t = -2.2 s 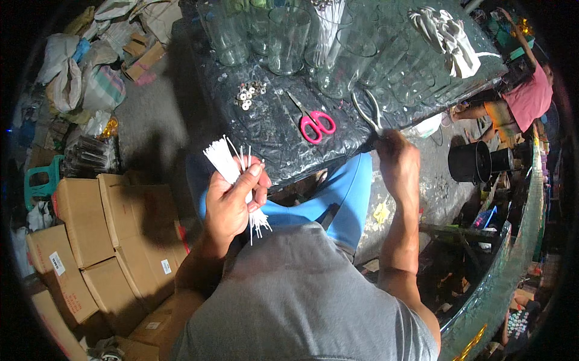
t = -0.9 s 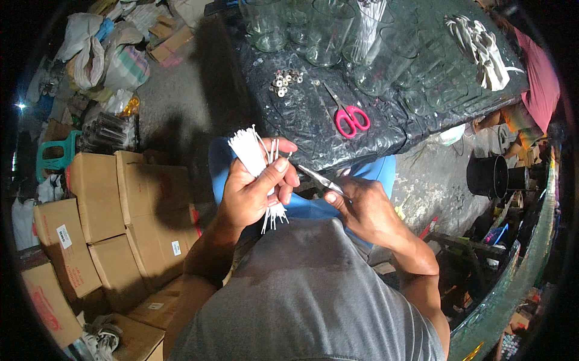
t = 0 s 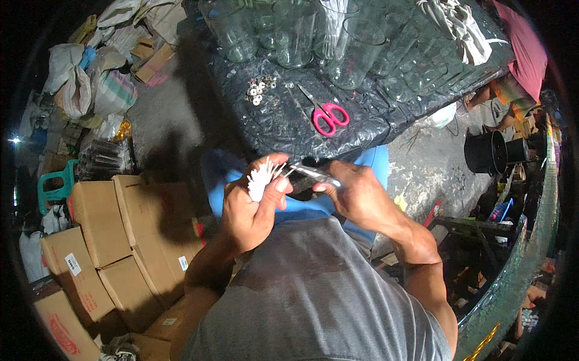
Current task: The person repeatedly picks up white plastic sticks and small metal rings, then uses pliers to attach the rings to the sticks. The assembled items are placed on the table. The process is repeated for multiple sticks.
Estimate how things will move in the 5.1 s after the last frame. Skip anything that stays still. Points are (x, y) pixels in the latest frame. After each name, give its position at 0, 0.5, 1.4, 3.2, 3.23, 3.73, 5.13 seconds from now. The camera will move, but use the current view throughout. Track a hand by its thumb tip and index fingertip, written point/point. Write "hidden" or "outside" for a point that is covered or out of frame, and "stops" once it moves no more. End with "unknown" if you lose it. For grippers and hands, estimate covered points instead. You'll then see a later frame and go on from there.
metal pliers: (321, 176) (365, 113) (282, 88) (289, 98) (288, 98) (291, 99) (295, 140)
bundle of white sticks: (261, 181) (225, 161) (255, 176) (224, 166) (225, 166) (232, 168) (238, 170)
white stick: (287, 174) (264, 116) (234, 92) stops
white stick: hidden hidden hidden (247, 148) (247, 148) (253, 149) (267, 154)
left hand: (281, 178)/(282, 163) (237, 158)/(239, 163) (260, 172)/(262, 159) (242, 155)/(246, 148) (242, 156)/(246, 148) (252, 159)/(253, 152) (263, 156)/(270, 159)
right hand: (316, 188)/(328, 179) (364, 130)/(371, 118) (307, 100)/(308, 88) (308, 109)/(315, 99) (309, 109)/(316, 99) (312, 105)/(316, 96) (281, 155)/(279, 141)

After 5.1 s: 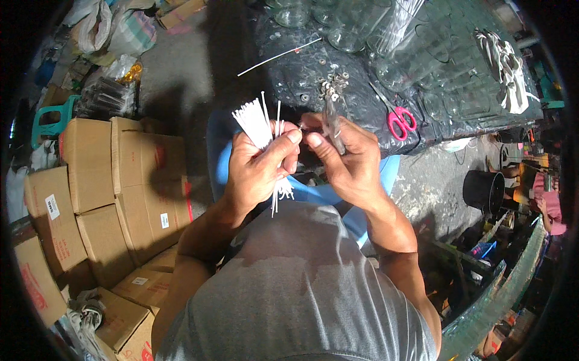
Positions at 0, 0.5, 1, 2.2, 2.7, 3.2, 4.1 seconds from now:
metal pliers: (332, 125) (327, 142) (328, 139) (331, 99) (315, 104) (318, 109) (315, 143)
bundle of white sticks: (261, 140) (255, 142) (256, 145) (214, 120) (245, 147) (245, 143) (229, 144)
white stick: (298, 131) (294, 131) (297, 132) (279, 61) stops
white stick: hidden hidden hidden hidden (282, 140) (281, 135) (260, 130)
small metal ring: hidden hidden hidden hidden (285, 135) (286, 132) (264, 126)
left hand: (293, 132)/(299, 137) (290, 134)/(294, 131) (289, 141)/(294, 139) (243, 113)/(248, 106) (277, 145)/(285, 141) (279, 140)/(286, 138) (263, 135)/(261, 128)
right hand: (313, 136)/(315, 122) (334, 164)/(350, 158) (327, 157)/(353, 157) (334, 119)/(336, 106) (292, 130)/(288, 129) (292, 132)/(287, 130) (323, 164)/(342, 152)

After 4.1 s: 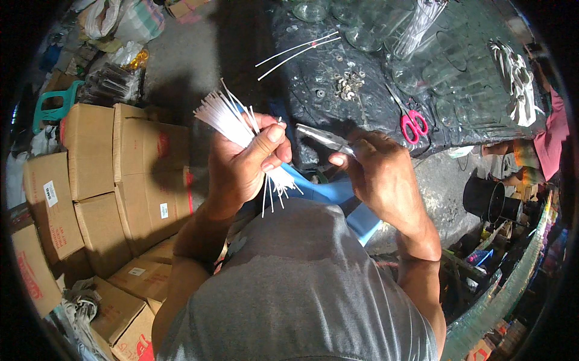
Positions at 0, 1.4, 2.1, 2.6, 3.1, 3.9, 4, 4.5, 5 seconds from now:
metal pliers: (329, 140) (357, 88) (360, 74) (321, 25) (345, 83) (316, 116) (316, 111) (320, 101) (315, 103)
bundle of white sticks: (241, 135) (288, 45) (268, 25) (211, 20) (254, 149) (242, 157) (238, 155) stops
white stick: (278, 123) (317, 49) (311, 59) (297, 67) stops
white stick: hidden hidden hidden hidden (275, 124) (280, 143) stops
small metal ring: hidden hidden hidden hidden hidden (290, 146) (290, 143) (288, 128) (283, 128)
left hand: (277, 129)/(275, 121) (283, 55)/(268, 56) (281, 42)/(279, 42) (237, 30)/(239, 31) (274, 143)/(277, 150) (274, 157)/(275, 150) (271, 156)/(270, 147) (269, 153)/(273, 154) (268, 151)/(272, 155)
right hand: (336, 162)/(355, 151) (364, 106)/(372, 99) (367, 97)/(373, 87) (338, 52)/(335, 37) (324, 116)/(319, 108) (297, 145)/(294, 141) (297, 141)/(293, 136) (295, 126)/(287, 121) (289, 129)/(282, 122)

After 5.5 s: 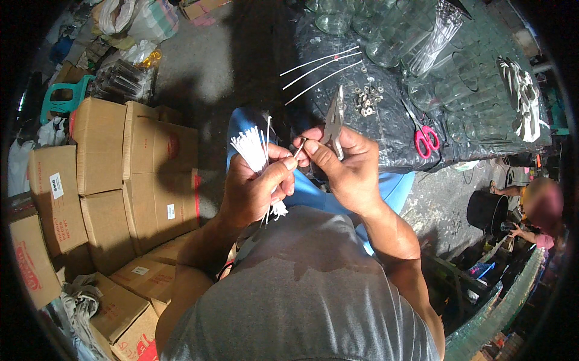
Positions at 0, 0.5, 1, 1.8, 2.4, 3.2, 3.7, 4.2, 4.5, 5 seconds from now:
metal pliers: (335, 124) (333, 127) (323, 154) (327, 155) (385, 100) (367, 91) (371, 123) (368, 123) (368, 123) (354, 129)
bundle of white sticks: (257, 162) (253, 159) (246, 164) (254, 160) (229, 138) (250, 135) (292, 149) (294, 149) (293, 149) (285, 147)
white stick: (299, 151) (292, 146) (287, 147) (290, 151) (312, 104) (311, 53) stops
small metal ring: (304, 141) (293, 145) (288, 147) (295, 145) hidden hidden hidden hidden hidden hidden
small metal ring: hidden hidden hidden hidden hidden hidden (340, 139) (335, 138) (333, 137) (324, 141)
left hand: (289, 160)/(294, 161) (285, 156)/(290, 147) (279, 155)/(284, 147) (291, 158)/(298, 153) (260, 137)/(261, 138) (278, 140)/(281, 134) (322, 153)/(325, 148) (326, 148)/(326, 147) (325, 148)/(325, 147) (316, 148)/(317, 145)
right hand: (308, 145)/(303, 136) (310, 150)/(308, 135) (339, 175)/(352, 165) (328, 175)/(348, 163) (385, 118)/(392, 119) (381, 115)/(385, 107) (344, 142)/(345, 138) (340, 141)/(339, 138) (337, 142)/(338, 138) (337, 143)/(343, 138)

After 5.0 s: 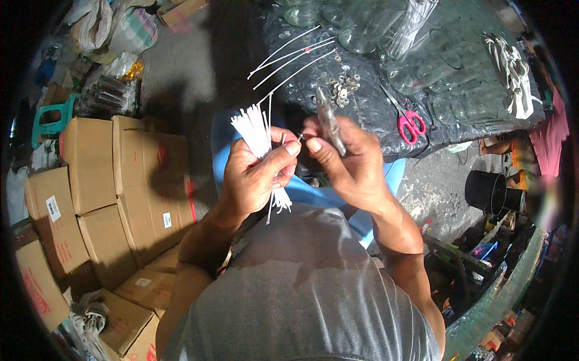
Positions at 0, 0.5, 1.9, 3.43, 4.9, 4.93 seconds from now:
metal pliers: (328, 122) (311, 141) (363, 81) (321, 132) (314, 150) (314, 150)
bundle of white sticks: (260, 149) (238, 150) (200, 132) (251, 159) (232, 155) (233, 156)
white stick: (298, 141) (275, 132) (271, 88) (293, 62) stops
white stick: hidden hidden hidden (288, 153) (272, 142) (272, 142)
small metal ring: (299, 138) (276, 128) hidden hidden hidden hidden
small metal ring: hidden hidden hidden (291, 146) (274, 139) (275, 139)
left hand: (291, 146)/(293, 142) (269, 139)/(272, 133) (232, 134)/(233, 137) (283, 157)/(288, 156) (266, 148)/(269, 141) (266, 148)/(268, 140)
right hand: (312, 139)/(319, 133) (322, 166)/(343, 157) (370, 105)/(378, 97) (298, 148)/(300, 140) (328, 172)/(342, 156) (328, 172)/(342, 155)

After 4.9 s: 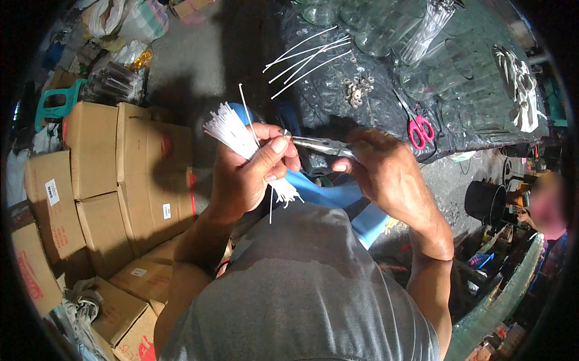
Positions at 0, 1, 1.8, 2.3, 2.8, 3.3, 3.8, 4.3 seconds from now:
metal pliers: (326, 147) (356, 121) (389, 70) (347, 86) (385, 82) (352, 114) (377, 109) (322, 128)
bundle of white sticks: (244, 147) (248, 151) (318, 77) (265, 12) (277, 143) (281, 144) (223, 138) (280, 149)
white stick: (285, 136) (310, 126) (343, 63) (305, 50) stops
white stick: hidden hidden hidden hidden (314, 122) (318, 142) (322, 135) (311, 151)
small metal ring: (288, 134) (331, 107) hidden hidden hidden hidden hidden hidden
left hand: (279, 141)/(281, 134) (282, 148)/(285, 148) (325, 81)/(317, 73) (281, 30)/(271, 27) (296, 136)/(304, 138) (299, 152)/(304, 151) (233, 144)/(236, 146) (305, 159)/(303, 150)
right hand: (338, 170)/(353, 155) (349, 136)/(366, 130) (395, 96)/(398, 79) (365, 107)/(367, 95) (365, 105)/(364, 99) (338, 132)/(344, 125) (368, 128)/(375, 118) (324, 145)/(325, 132)

